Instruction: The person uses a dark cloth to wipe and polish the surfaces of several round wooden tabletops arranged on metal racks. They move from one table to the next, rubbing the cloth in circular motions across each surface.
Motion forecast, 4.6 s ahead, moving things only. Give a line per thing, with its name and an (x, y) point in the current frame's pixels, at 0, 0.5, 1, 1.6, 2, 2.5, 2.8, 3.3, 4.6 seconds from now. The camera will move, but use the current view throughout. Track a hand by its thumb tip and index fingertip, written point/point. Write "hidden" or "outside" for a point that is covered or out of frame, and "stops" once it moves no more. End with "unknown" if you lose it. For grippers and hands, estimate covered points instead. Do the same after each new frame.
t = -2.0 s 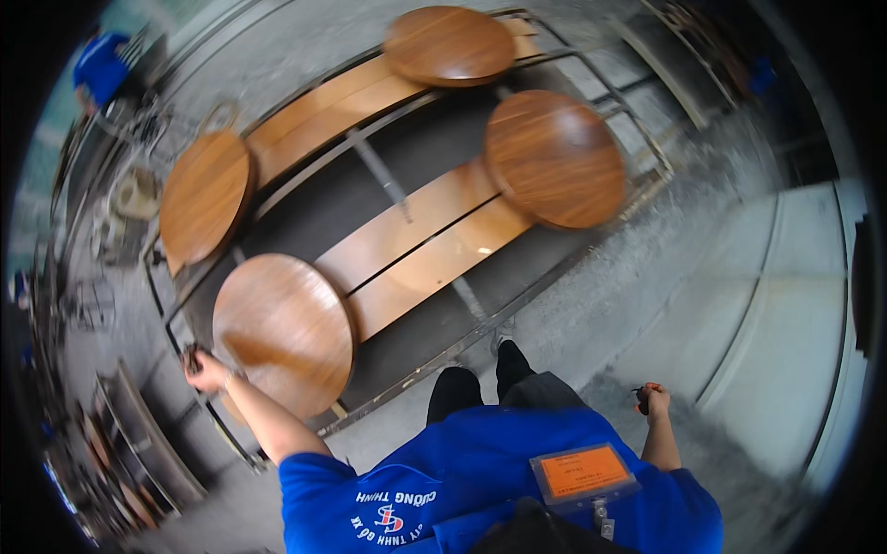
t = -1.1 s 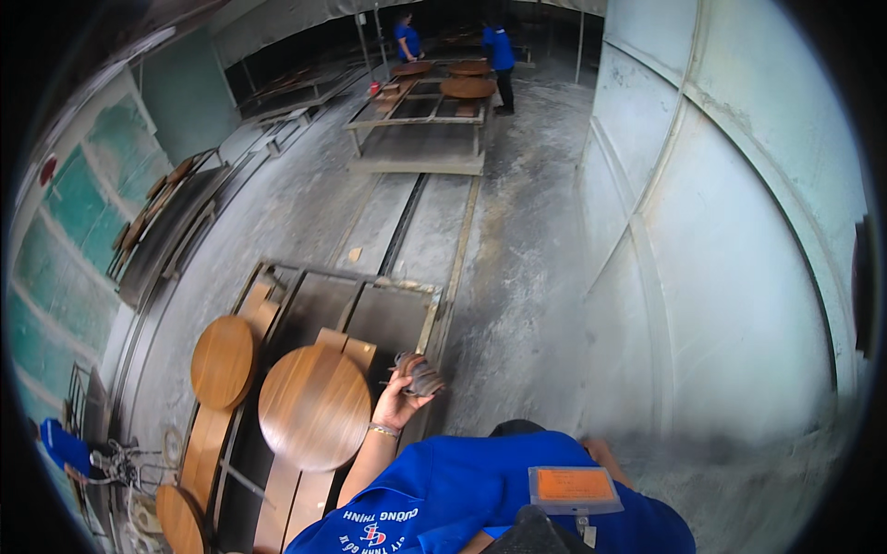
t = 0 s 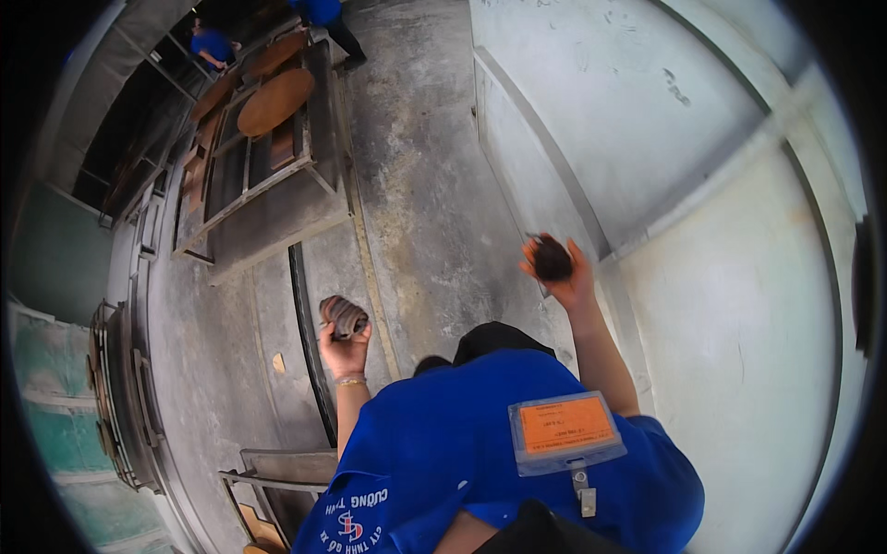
dark brown cloth: (552, 259) (438, 106) (389, 54) (368, 39) (357, 47) (352, 41) (351, 43) (355, 51) (362, 56)
grey-brown striped cloth wad: (342, 317) (315, 249) (351, 93) (354, 54) (339, 55) (343, 60) (343, 58) (342, 58) (351, 68)
left hand: (329, 326)/(336, 308) (295, 228)/(304, 229) (360, 79)/(357, 74) (360, 42)/(357, 39) (348, 44)/(346, 40) (349, 48)/(344, 45) (344, 47)/(340, 44) (342, 48)/(342, 43) (352, 55)/(350, 52)
right hand: (575, 253)/(550, 249) (428, 103)/(427, 101) (387, 37)/(383, 33) (381, 20)/(374, 13) (361, 52)/(357, 46) (361, 38)/(355, 33) (362, 42)/(356, 36) (369, 60)/(367, 56) (374, 65)/(370, 60)

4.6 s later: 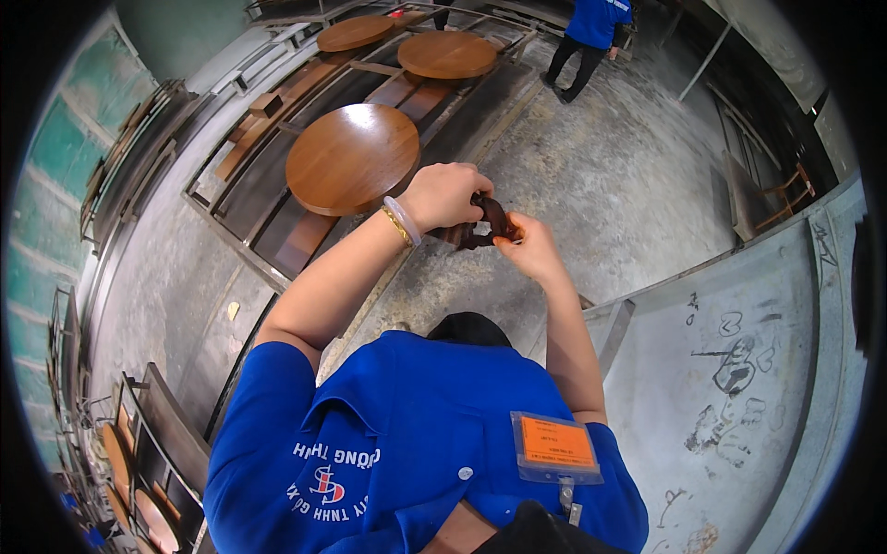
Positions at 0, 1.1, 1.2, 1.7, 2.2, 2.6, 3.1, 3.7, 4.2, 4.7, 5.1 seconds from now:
dark brown cloth: (492, 219) (500, 213) (505, 213) (520, 194) (506, 197) (516, 198) (517, 191) (493, 192) (454, 161) (414, 145) (382, 167)
grey-brown striped cloth wad: (450, 235) (469, 236) (471, 238) (478, 227) (473, 224) (471, 216) (463, 228) (464, 227) (428, 180) (399, 168) (375, 205)
left hand: (473, 214)/(480, 201) (488, 216)/(488, 201) (494, 216)/(494, 201) (500, 203)/(496, 187) (492, 201)/(491, 186) (494, 197)/(490, 185) (487, 204)/(483, 195) (471, 195)/(469, 180) (431, 159)/(432, 147) (401, 150)/(392, 135) (367, 189)/(344, 183)
right hand: (496, 241)/(500, 225) (499, 228)/(507, 207) (501, 224)/(508, 207) (521, 202)/(526, 193) (505, 207)/(519, 188) (505, 206)/(512, 195) (515, 197)/(521, 188) (482, 199)/(492, 186) (448, 162)/(449, 151) (412, 145)/(412, 139) (377, 165)/(373, 161)

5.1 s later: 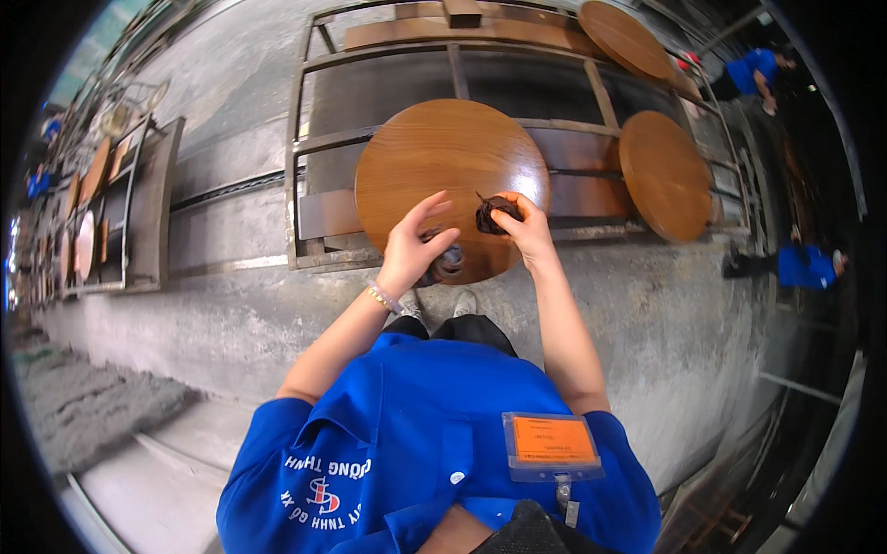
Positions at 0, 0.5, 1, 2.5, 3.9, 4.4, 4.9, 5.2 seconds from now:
dark brown cloth: (495, 215) (468, 201) (476, 191) hidden hidden hidden hidden hidden
grey-brown striped cloth wad: (442, 259) (361, 335) (356, 321) (349, 213) (346, 214) (341, 214) stops
left hand: (452, 236)/(441, 199) (340, 305)/(326, 294) (339, 287)/(330, 276) (350, 207)/(346, 197) (348, 206)/(344, 195) (344, 206)/(341, 197) stops
right hand: (492, 210)/(495, 198) (460, 214)/(468, 191) (450, 194)/(458, 177) (469, 145)/(476, 129) (479, 129)/(488, 111) (462, 160)/(468, 140) (435, 168)/(442, 147) (452, 175)/(451, 157)

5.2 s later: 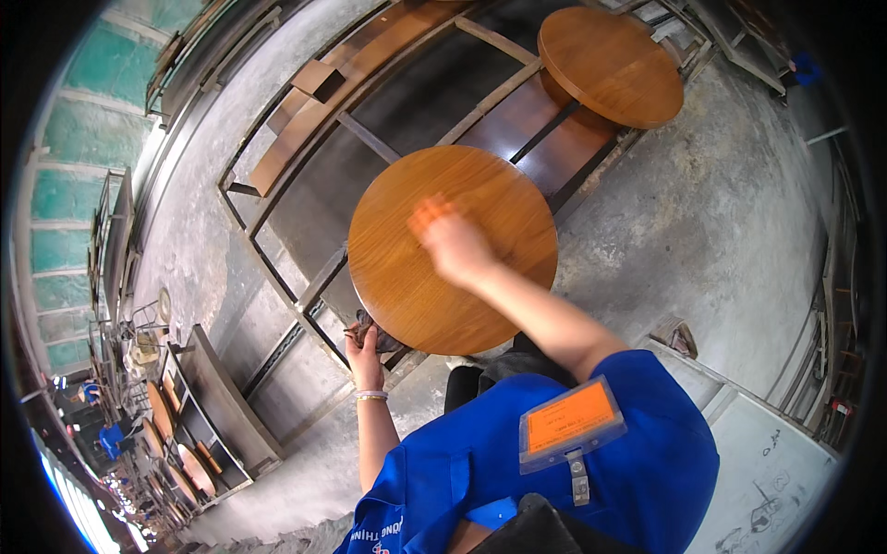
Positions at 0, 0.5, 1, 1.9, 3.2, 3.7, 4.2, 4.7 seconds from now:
grey-brown striped cloth wad: (371, 332) (379, 321) (381, 319) (379, 323) (385, 323) (388, 326) (373, 339) (364, 292)
left hand: (371, 327)/(363, 320) (374, 314)/(369, 307) (375, 311)/(369, 304) (375, 315)/(368, 309) (380, 318)/(374, 309) (386, 323)/(378, 312) (363, 334)/(352, 328) (371, 289)/(344, 291)
right hand: (437, 239)/(423, 222) (453, 288)/(443, 267) (494, 298)/(484, 273) (524, 237)/(514, 213) (474, 248)/(467, 224) (473, 204)/(468, 187) (489, 148)/(479, 135) (630, 171)/(630, 159)

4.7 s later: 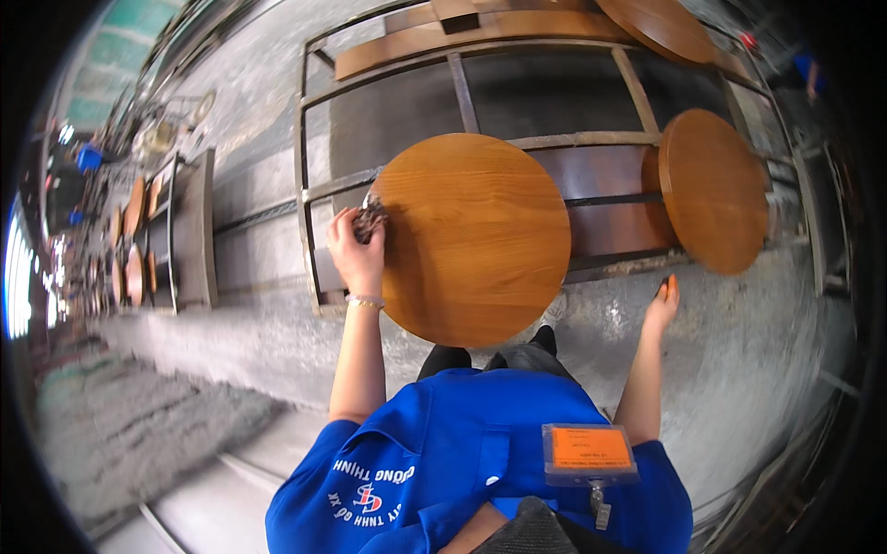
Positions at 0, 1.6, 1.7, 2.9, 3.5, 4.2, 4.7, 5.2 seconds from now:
dark brown cloth: (663, 289) (685, 300) (685, 300) (682, 350) (687, 363) (685, 373) (753, 281) hidden
grey-brown striped cloth wad: (369, 222) (495, 296) (462, 288) (523, 179) (401, 152) (470, 135) (631, 233) (585, 216)
left hand: (377, 223)/(352, 209) (492, 308)/(490, 283) (465, 302)/(456, 280) (512, 190)/(505, 162) (405, 156)/(386, 141) (473, 149)/(469, 129) (632, 242)/(630, 217) (592, 211)/(577, 203)
right hand: (664, 284)/(671, 274) (685, 298)/(685, 291) (686, 297)/(686, 290) (685, 347)/(687, 342) (686, 364)/(689, 359) (684, 369)/(688, 366) (748, 279)/(753, 274) (683, 162)/(675, 147)

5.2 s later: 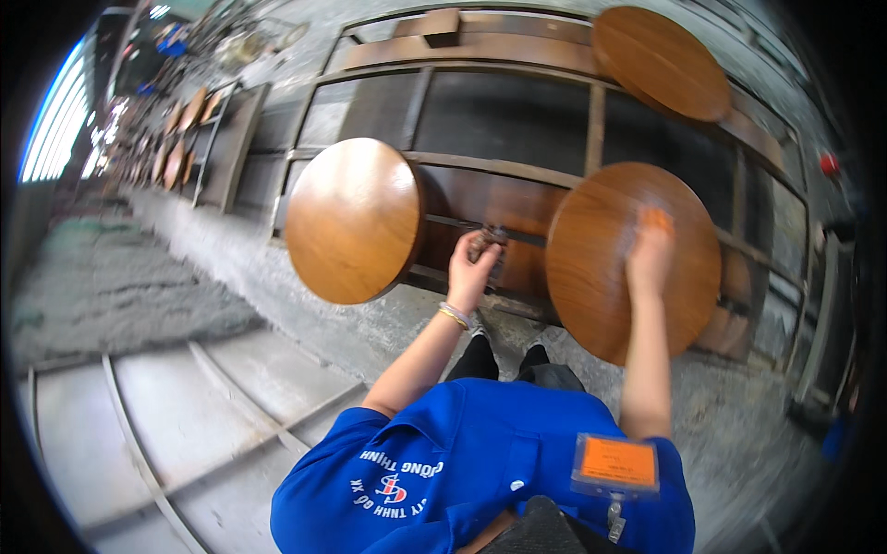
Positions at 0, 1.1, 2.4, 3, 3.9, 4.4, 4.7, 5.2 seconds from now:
grey-brown striped cloth wad: (488, 249) (497, 263) (484, 231) (503, 247) (500, 271) stops
left hand: (496, 247)/(487, 235) (503, 264)/(499, 248) (489, 225)/(487, 219) (512, 235)/(512, 230) (507, 257)/(508, 252) stops
right hand: (643, 233)/(641, 212) (655, 188)/(655, 171) (607, 261)/(615, 239) (559, 284)/(565, 259) (579, 331)/(592, 307) (569, 342)/(574, 314) (624, 350)/(637, 323) (697, 345)/(711, 324)

